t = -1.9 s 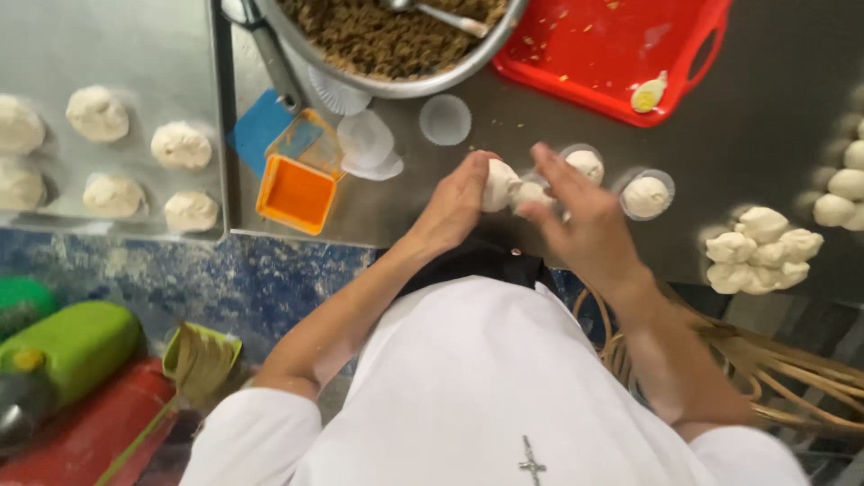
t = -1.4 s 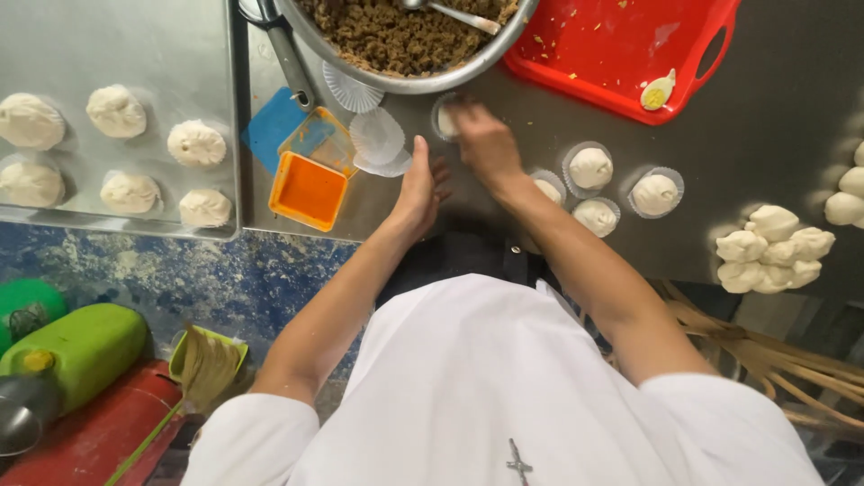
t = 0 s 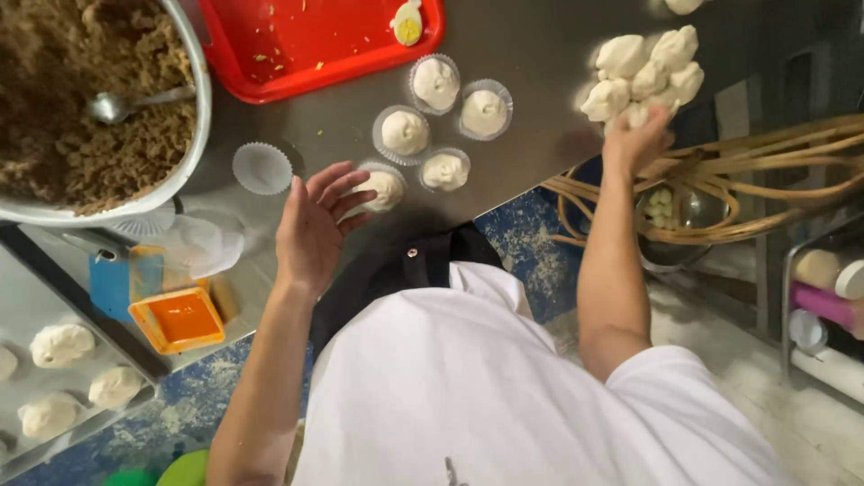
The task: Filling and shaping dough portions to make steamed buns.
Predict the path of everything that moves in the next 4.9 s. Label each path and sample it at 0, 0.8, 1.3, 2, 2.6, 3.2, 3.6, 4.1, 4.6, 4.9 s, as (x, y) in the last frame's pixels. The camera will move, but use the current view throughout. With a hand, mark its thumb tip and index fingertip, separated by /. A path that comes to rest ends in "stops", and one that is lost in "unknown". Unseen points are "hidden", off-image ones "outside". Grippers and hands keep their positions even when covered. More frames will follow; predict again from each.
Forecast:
white dough portion: (635, 119) (201, 363) outside (108, 402) (64, 383) (40, 408) outside outside outside outside
metal spoon: (138, 101) (138, 101) (138, 101) (148, 135) (162, 166) (185, 191) (144, 206) (183, 198) (151, 205) (156, 188)
left hand: (293, 179)/(349, 166) (220, 182)/(290, 115) (128, 261)/(137, 180) (227, 295)/(248, 269) (176, 291)/(155, 278) (174, 310)/(156, 288) (57, 239)/(68, 200) (92, 305)/(75, 284) (61, 242)/(82, 202) (118, 236)/(108, 217)
right hand: (624, 119)/(647, 106) (305, 175)/(338, 103) (242, 276)/(211, 242) (153, 158)/(153, 147) (165, 187)/(157, 176) (182, 198)/(170, 198) (198, 217)/(145, 210) (188, 188)/(175, 190) (219, 224)/(158, 211) (215, 211)/(180, 181)

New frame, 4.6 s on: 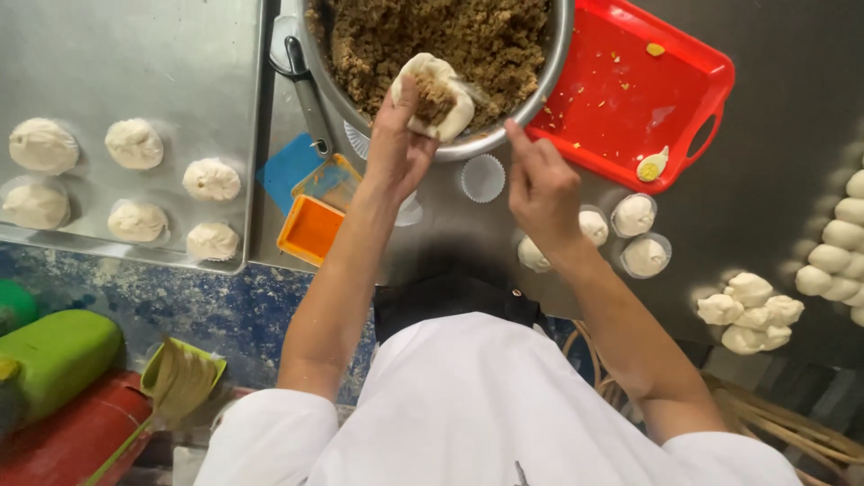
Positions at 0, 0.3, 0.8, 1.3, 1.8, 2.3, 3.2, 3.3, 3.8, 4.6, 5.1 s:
white dough portion: (432, 97) (423, 114) (465, 151) (505, 170) (553, 167) (557, 174) (558, 166) (560, 167) (560, 177) (555, 175) (560, 168)
metal spoon: (493, 111) (490, 102) (489, 84) stops
boiled egg wedge: (652, 166) (652, 166) (658, 161) (634, 147) (599, 163) (543, 172) (541, 173) (543, 175) (540, 177) (555, 172) (553, 166)
left hand: (398, 79)/(425, 66) (424, 106)/(419, 88) (472, 147)/(465, 122) (513, 167)/(513, 142) (544, 144)/(558, 138) (562, 176)/(568, 151) (557, 179)/(561, 134) (564, 184)/(569, 136) (568, 183)/(571, 143) (557, 186)/(535, 92) (546, 174)/(561, 131)
right hand: (514, 159)/(508, 121) (509, 149)/(509, 112) (654, 165)/(664, 169) (632, 149)/(645, 138) (614, 165)/(621, 143) (580, 196)/(582, 178) (585, 185)/(586, 167) (584, 190)/(587, 177) (584, 184)/(599, 172) (569, 187)/(577, 169) (566, 180)/(582, 169)

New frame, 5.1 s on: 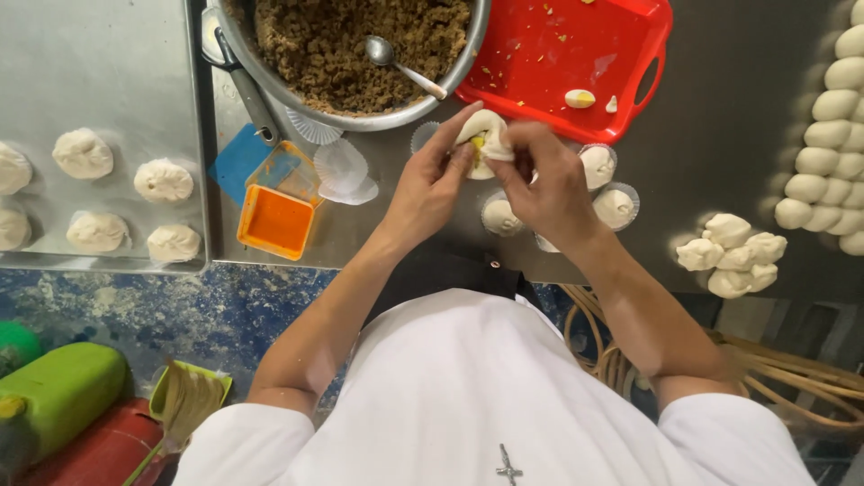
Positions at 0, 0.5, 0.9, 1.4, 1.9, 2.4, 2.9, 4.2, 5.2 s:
white filled bun: (502, 215) (502, 215) (502, 215) (502, 215) (502, 215) (502, 215) (502, 215) (502, 215) (513, 167)
white filled bun: (614, 207) (614, 207) (614, 207) (614, 207) (614, 207) (614, 207) (614, 207) (614, 207) (618, 167)
white dough portion: (483, 143) (482, 146) (468, 150) (472, 172) (465, 160) (471, 154) (456, 156) (379, 178) hidden
left hand: (471, 151)/(479, 104) (471, 151)/(470, 111) (424, 161)/(456, 107) (453, 147)/(500, 138) (435, 109)/(469, 92) (440, 136)/(478, 116) (420, 107)/(474, 138) (332, 168)/(382, 158) (509, 202)/(524, 170)
right hand: (490, 154)/(503, 141) (488, 158)/(496, 131) (491, 153)/(496, 145) (491, 175)/(493, 157) (487, 163)/(491, 151) (484, 153)/(498, 136) (466, 178)/(474, 114) (388, 194)/(381, 148) (582, 180)/(627, 152)

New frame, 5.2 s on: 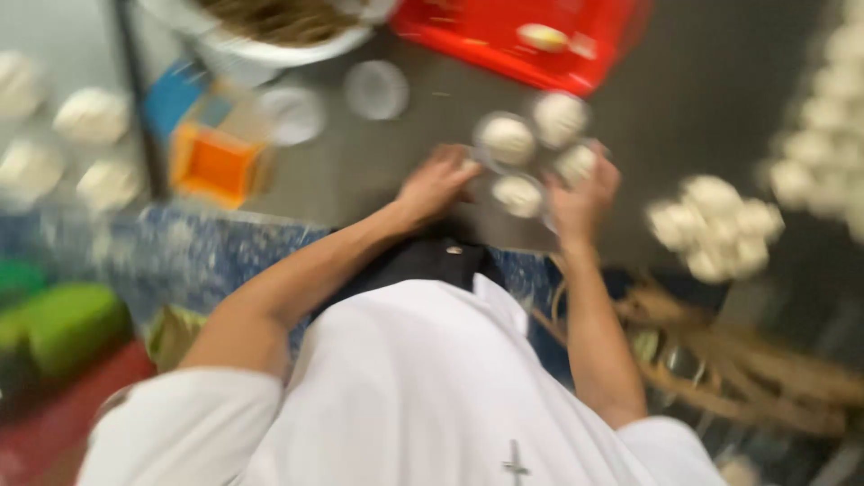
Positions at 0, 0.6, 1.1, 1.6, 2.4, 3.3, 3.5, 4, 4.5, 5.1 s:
white filled bun: (559, 117) (559, 117) (559, 117) (559, 117) (559, 117) (117, 197) outside outside stops
white filled bun: (463, 167) (185, 217) outside outside hidden outside outside outside hidden hidden
white filled bun: (506, 139) (506, 139) hidden hidden (553, 207) hidden hidden outside stops
white filled bun: (517, 194) hidden hidden hidden (557, 252) (311, 246) (12, 233) (17, 212) stops
white filled bun: (578, 165) (102, 212) hidden hidden hidden hidden hidden outside hidden hidden
white dough portion: (711, 262) (711, 262) (711, 262) (711, 262) (711, 262) hidden hidden hidden (684, 321) (585, 358)
left hand: (469, 201)/(482, 167) outside outside (25, 244)/outside (531, 235)/(566, 211) unknown
right hand: (550, 174)/(595, 145) (274, 182)/(242, 121) unknown

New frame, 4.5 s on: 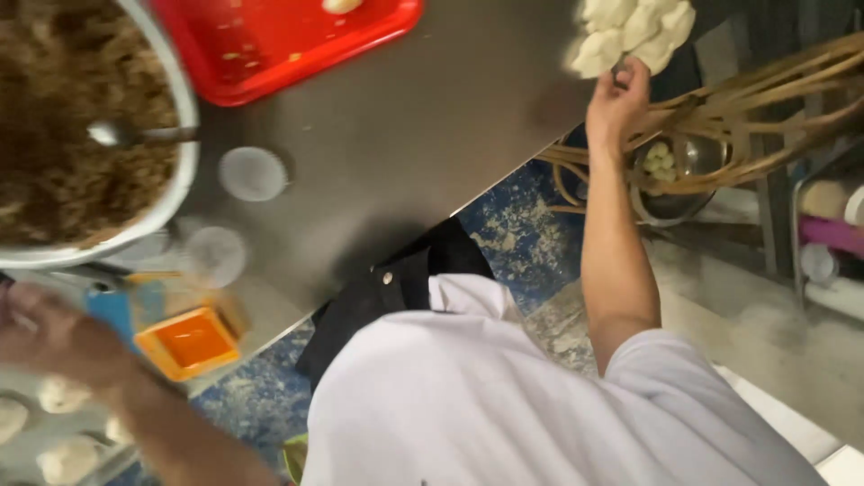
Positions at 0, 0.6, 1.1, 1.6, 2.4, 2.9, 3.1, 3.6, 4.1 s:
white dough portion: (626, 65) (556, 143) (418, 166) (260, 365) (190, 326) (153, 349) (135, 273) (51, 277) (98, 351)
metal spoon: (142, 134) (142, 134) (142, 134) (142, 134) (173, 156) (191, 187) (167, 180) (157, 159) (186, 172)
left hand: (35, 297)/(42, 298) (446, 67)/(495, 48) (279, 106)/(346, 15) (214, 272)/(231, 189) (197, 298)/(205, 275) (175, 311)/(174, 282) (130, 257)/(139, 217) (55, 252)/(50, 213) (129, 296)/(105, 276)
right hand: (605, 64)/(627, 47) (535, 142)/(522, 123) (293, 112)/(354, 15) (323, 272)/(317, 251) (201, 143)/(204, 144) (204, 169)/(202, 167) (203, 173)/(180, 168) (228, 167)/(189, 155) (208, 154)/(194, 154)

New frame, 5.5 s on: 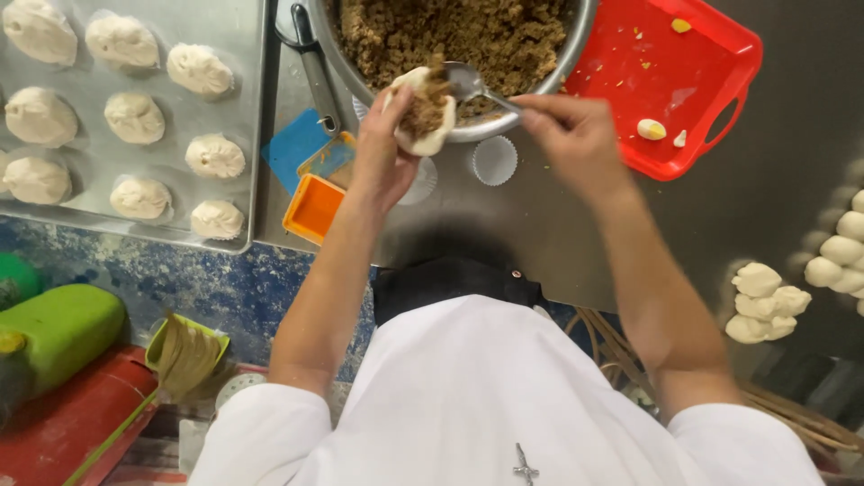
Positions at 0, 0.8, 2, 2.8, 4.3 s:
white dough portion: (421, 111) (457, 105) (527, 158) (542, 122) (545, 144)
metal spoon: (489, 93) (525, 61) stops
boiled egg wedge: (651, 130) hidden (503, 159) (517, 130) (531, 142)
left hand: (409, 93)/(415, 79) (457, 91)/(459, 72) (528, 152)/(533, 125) (545, 128)/(534, 84) (523, 148)/(534, 95)
right hand: (523, 118)/(512, 99) (649, 107)/(661, 83) (560, 166)/(563, 150) (570, 147)/(580, 138) (564, 160)/(575, 148)

